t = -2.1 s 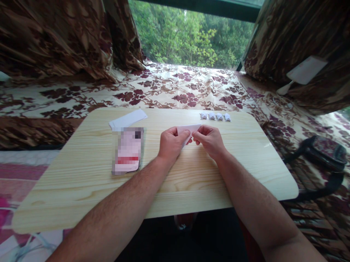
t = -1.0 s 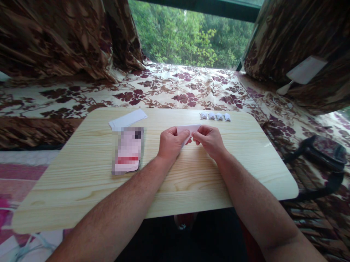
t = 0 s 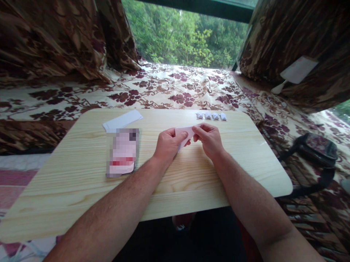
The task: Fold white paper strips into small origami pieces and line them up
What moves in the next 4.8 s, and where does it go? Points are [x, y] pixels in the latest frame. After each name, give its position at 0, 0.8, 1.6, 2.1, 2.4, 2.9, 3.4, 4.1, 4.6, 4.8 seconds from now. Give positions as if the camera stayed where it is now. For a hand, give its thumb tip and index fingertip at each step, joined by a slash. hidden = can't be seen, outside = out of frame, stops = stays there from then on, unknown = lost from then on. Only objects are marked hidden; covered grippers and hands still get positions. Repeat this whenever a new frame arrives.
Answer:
partly folded white paper: [185, 134] [187, 136] [188, 140] [192, 144] [192, 145] [193, 144] [190, 141] [186, 136] [188, 143] [183, 135]
left hand: [189, 132]/[188, 134] [191, 135]/[190, 137] [193, 141]/[191, 146] [194, 147]/[192, 152] [193, 149]/[191, 153] [193, 148]/[192, 152] [192, 143]/[192, 147] [189, 136]/[188, 138] [193, 137]/[189, 144] [185, 129]/[182, 132]
right hand: [192, 127]/[193, 133] [191, 130]/[193, 135] [190, 136]/[192, 138] [189, 140]/[191, 140] [190, 140]/[192, 141] [190, 140]/[192, 141] [191, 137]/[195, 139] [195, 129]/[197, 134] [194, 127]/[195, 132] [193, 128]/[193, 126]

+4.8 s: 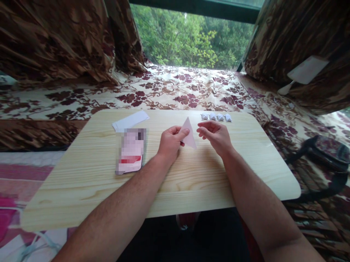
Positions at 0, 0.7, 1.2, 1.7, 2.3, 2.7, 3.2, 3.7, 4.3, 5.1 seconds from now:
left hand: [191, 130]/[188, 132] [190, 132]/[189, 136] [193, 132]/[192, 136] [195, 134]/[194, 136] [198, 138]/[191, 143] [198, 138]/[191, 143] [195, 139]/[192, 143] [195, 140]/[191, 143] [198, 138]/[192, 143] [190, 131]/[186, 137]
right hand: [199, 129]/[199, 126] [195, 134]/[193, 131] [196, 134]/[197, 132] [194, 137]/[197, 137] [195, 136]/[198, 137] [196, 136]/[197, 137] [196, 134]/[199, 136] [196, 135]/[199, 136] [196, 135]/[199, 137] [192, 132]/[195, 138]

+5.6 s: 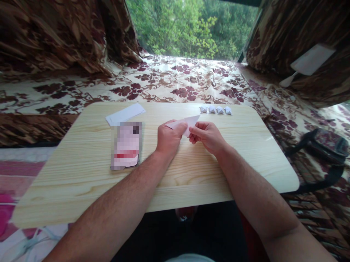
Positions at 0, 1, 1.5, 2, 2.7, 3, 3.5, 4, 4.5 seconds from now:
partly folded white paper: [186, 124] [186, 124] [186, 123] [187, 124] [190, 131] [189, 132] [190, 132] [189, 130] [189, 127]
left hand: [187, 124]/[183, 130] [186, 124]/[183, 129] [186, 123]/[182, 130] [188, 123]/[184, 130] [196, 129]/[188, 137] [196, 129]/[189, 136] [195, 129]/[189, 137] [194, 128]/[188, 134] [191, 125]/[186, 133]
right hand: [188, 128]/[191, 134] [186, 131]/[190, 137] [185, 133]/[190, 139] [188, 133]/[190, 133] [195, 124]/[198, 126] [195, 124]/[198, 126] [195, 124]/[198, 126] [194, 124]/[196, 119] [194, 124]/[198, 129]

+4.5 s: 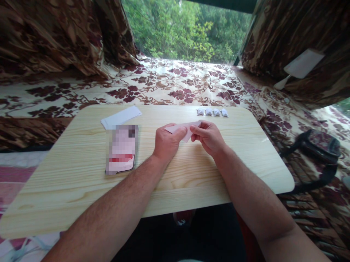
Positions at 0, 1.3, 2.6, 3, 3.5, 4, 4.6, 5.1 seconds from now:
right hand: [190, 127]/[194, 132] [190, 126]/[194, 130] [189, 127]/[191, 130] [190, 128]/[191, 124] [188, 129]/[192, 134] [187, 130]/[191, 135] [186, 132]/[190, 137] [185, 135]/[188, 139]

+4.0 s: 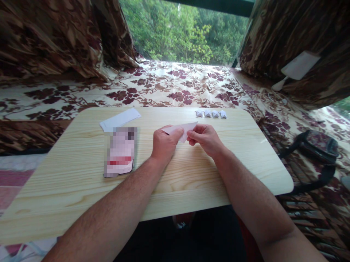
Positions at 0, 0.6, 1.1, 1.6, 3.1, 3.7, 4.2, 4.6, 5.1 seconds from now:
partly folded white paper: [183, 130] [184, 129] [183, 129] [184, 130] [186, 137] [186, 137] [186, 137] [184, 131] [184, 130]
left hand: [183, 129]/[180, 135] [182, 129]/[180, 134] [182, 129]/[179, 135] [184, 129]/[181, 134] [191, 134]/[185, 142] [191, 134]/[186, 141] [191, 135]/[186, 141] [185, 129]/[181, 136] [183, 129]/[181, 135]
right hand: [186, 132]/[190, 137] [185, 134]/[188, 139] [183, 137]/[187, 141] [188, 128]/[191, 132] [190, 132]/[194, 133] [190, 132]/[194, 134] [190, 133]/[194, 134] [187, 129]/[192, 130] [191, 125]/[194, 132]

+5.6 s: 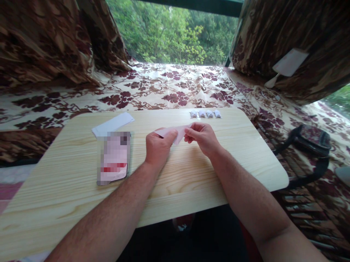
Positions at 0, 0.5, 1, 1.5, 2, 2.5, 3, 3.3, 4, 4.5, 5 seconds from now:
partly folded white paper: [177, 133] [177, 133] [177, 132] [176, 132] [175, 132] [175, 131] [177, 132] [178, 137] [177, 139] [175, 141] [175, 142]
right hand: [184, 129]/[188, 134] [187, 124]/[190, 130] [179, 133]/[184, 138] [177, 136]/[182, 141] [175, 140]/[179, 143] [176, 142]/[180, 145] [178, 132]/[183, 136] [180, 133]/[185, 136] [180, 133]/[179, 135] [183, 140]/[179, 138] [184, 140]/[180, 138]

